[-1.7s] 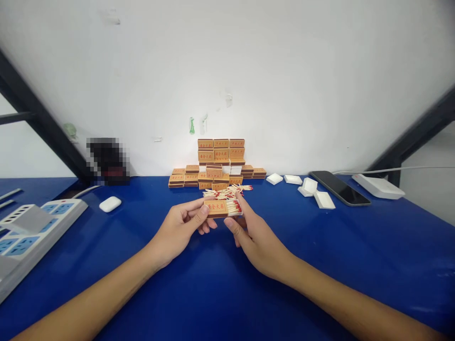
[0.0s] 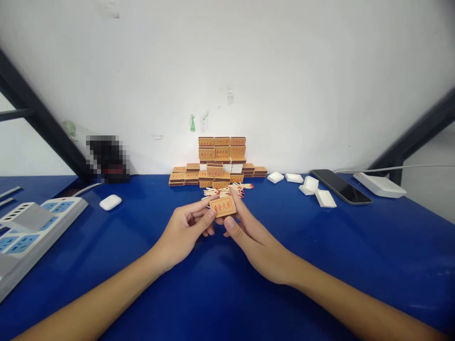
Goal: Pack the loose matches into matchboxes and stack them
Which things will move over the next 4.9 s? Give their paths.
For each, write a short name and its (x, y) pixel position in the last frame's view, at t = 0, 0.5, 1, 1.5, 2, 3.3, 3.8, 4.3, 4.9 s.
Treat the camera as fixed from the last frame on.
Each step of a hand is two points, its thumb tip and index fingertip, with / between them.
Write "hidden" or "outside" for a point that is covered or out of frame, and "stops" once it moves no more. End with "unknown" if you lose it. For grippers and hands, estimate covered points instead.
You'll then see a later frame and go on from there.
orange matchbox: (223, 206) (213, 195) (176, 166) stops
white matchbox tray: (311, 183) (311, 183) (311, 183) (311, 183) (313, 181) (231, 230) (228, 227) (229, 231) (236, 240)
left hand: (219, 210)/(222, 196) (209, 197)/(209, 187) (179, 163)/(172, 165) (202, 188)/(199, 183) (213, 218)/(209, 215) (226, 246)/(220, 225) (222, 237)/(220, 227) (223, 241)/(218, 230) (229, 253)/(224, 238)
right hand: (227, 219)/(233, 187) (225, 219)/(233, 186) (243, 198)/(238, 180) (250, 200)/(248, 204) (308, 180)/(315, 182) (244, 238)/(231, 218) (237, 237)/(234, 229) (230, 202)/(229, 199) (222, 203)/(224, 205)

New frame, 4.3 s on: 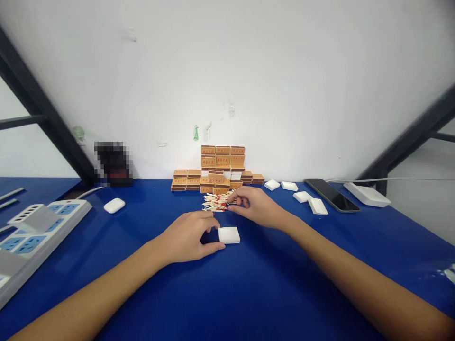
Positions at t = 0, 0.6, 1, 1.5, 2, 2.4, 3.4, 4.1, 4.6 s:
white matchbox tray: (229, 235) (233, 243) (229, 234) (230, 235) (231, 235) (231, 232) (234, 242) (231, 244) (230, 241)
red-tipped match: hidden (219, 206) (228, 212) (230, 234) (232, 236) (231, 234) (234, 247) stops
red-tipped match: hidden hidden hidden hidden hidden hidden hidden (212, 212) (229, 238)
left hand: (223, 245)/(219, 234) (228, 256)/(223, 242) (224, 245)/(221, 233) (224, 245)/(220, 236) (225, 245)/(223, 232) (223, 241)/(222, 230) (231, 254)/(224, 242) (230, 254)/(224, 240) (228, 250)/(221, 241)
right hand: (229, 208)/(229, 204) (222, 209)/(224, 211) (232, 216)/(237, 218) (232, 238)/(235, 238) (240, 217)/(243, 221) (239, 229)/(237, 232) (213, 213)/(211, 209) (214, 212)/(221, 216) (229, 233)/(232, 240)

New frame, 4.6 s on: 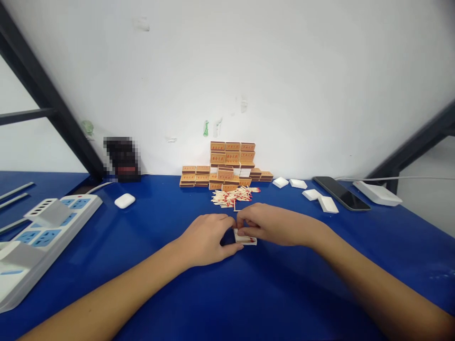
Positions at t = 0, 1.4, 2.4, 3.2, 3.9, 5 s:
red-tipped match: hidden (234, 206) (237, 221) hidden hidden hidden
red-tipped match: hidden hidden hidden (231, 212) (239, 218) (247, 221)
right hand: (242, 228)/(245, 235) (236, 204)/(235, 207) (238, 219)/(245, 227) (233, 213)/(232, 211) (241, 217)/(246, 219) (252, 226)/(254, 227)

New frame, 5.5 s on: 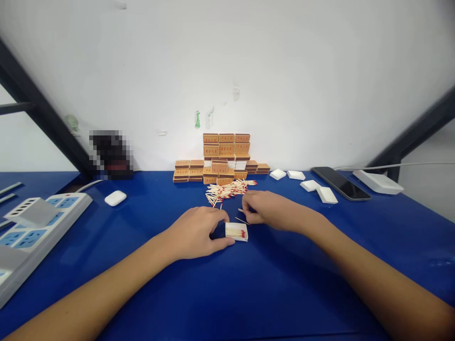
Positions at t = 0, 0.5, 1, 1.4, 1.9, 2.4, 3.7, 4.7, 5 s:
white matchbox tray: (237, 231) (235, 230) (233, 230) (232, 227) (232, 230) (226, 232) (220, 232) (231, 231) (231, 230)
left hand: (232, 241)/(227, 229) (230, 240)/(224, 231) (229, 242)/(221, 231) (229, 240)/(220, 230) (228, 242)/(221, 231) (222, 244)/(214, 233) (216, 247)/(206, 234) (227, 243)/(219, 230) (228, 241)/(221, 229)
right hand: (247, 216)/(250, 217) (237, 223)/(241, 228) (245, 220)/(249, 222) (251, 217)/(250, 218) (233, 211)/(232, 215) (227, 213)/(226, 214) (208, 200)/(214, 200) (231, 231)/(232, 229) (231, 226)/(232, 228)

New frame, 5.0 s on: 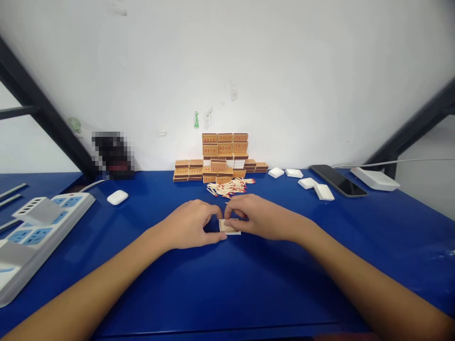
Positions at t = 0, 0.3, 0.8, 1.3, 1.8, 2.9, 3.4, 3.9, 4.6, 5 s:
red-tipped match: hidden hidden hidden hidden hidden (233, 207) (229, 219) (231, 223) (225, 223) (222, 225)
right hand: (229, 222)/(231, 225) (242, 225)/(241, 225) (239, 224)/(240, 228) (234, 226)/(238, 229) (235, 223)/(234, 227) (235, 206)/(239, 210) (233, 218)/(237, 223) (244, 222)/(246, 222) (237, 222)/(243, 227) (226, 225)/(229, 228)

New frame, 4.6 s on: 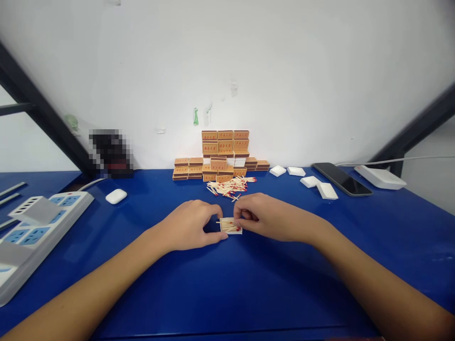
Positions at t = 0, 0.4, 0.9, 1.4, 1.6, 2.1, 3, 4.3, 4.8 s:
red-tipped match: hidden hidden hidden hidden (243, 207) (256, 210) hidden hidden hidden
left hand: (225, 236)/(219, 225) (225, 234)/(215, 227) (225, 232)/(222, 219) (228, 234)/(225, 219) (227, 229)/(224, 215) (227, 229)/(223, 215) (225, 231)/(222, 216) (227, 234)/(221, 223) (227, 233)/(221, 223)
right hand: (238, 222)/(243, 227) (226, 225)/(229, 228) (240, 204)/(243, 211) (240, 201)/(247, 205) (243, 202)/(254, 208) (256, 205)/(257, 208) (237, 200)/(242, 202) (229, 216)/(235, 221) (234, 221)/(238, 224)

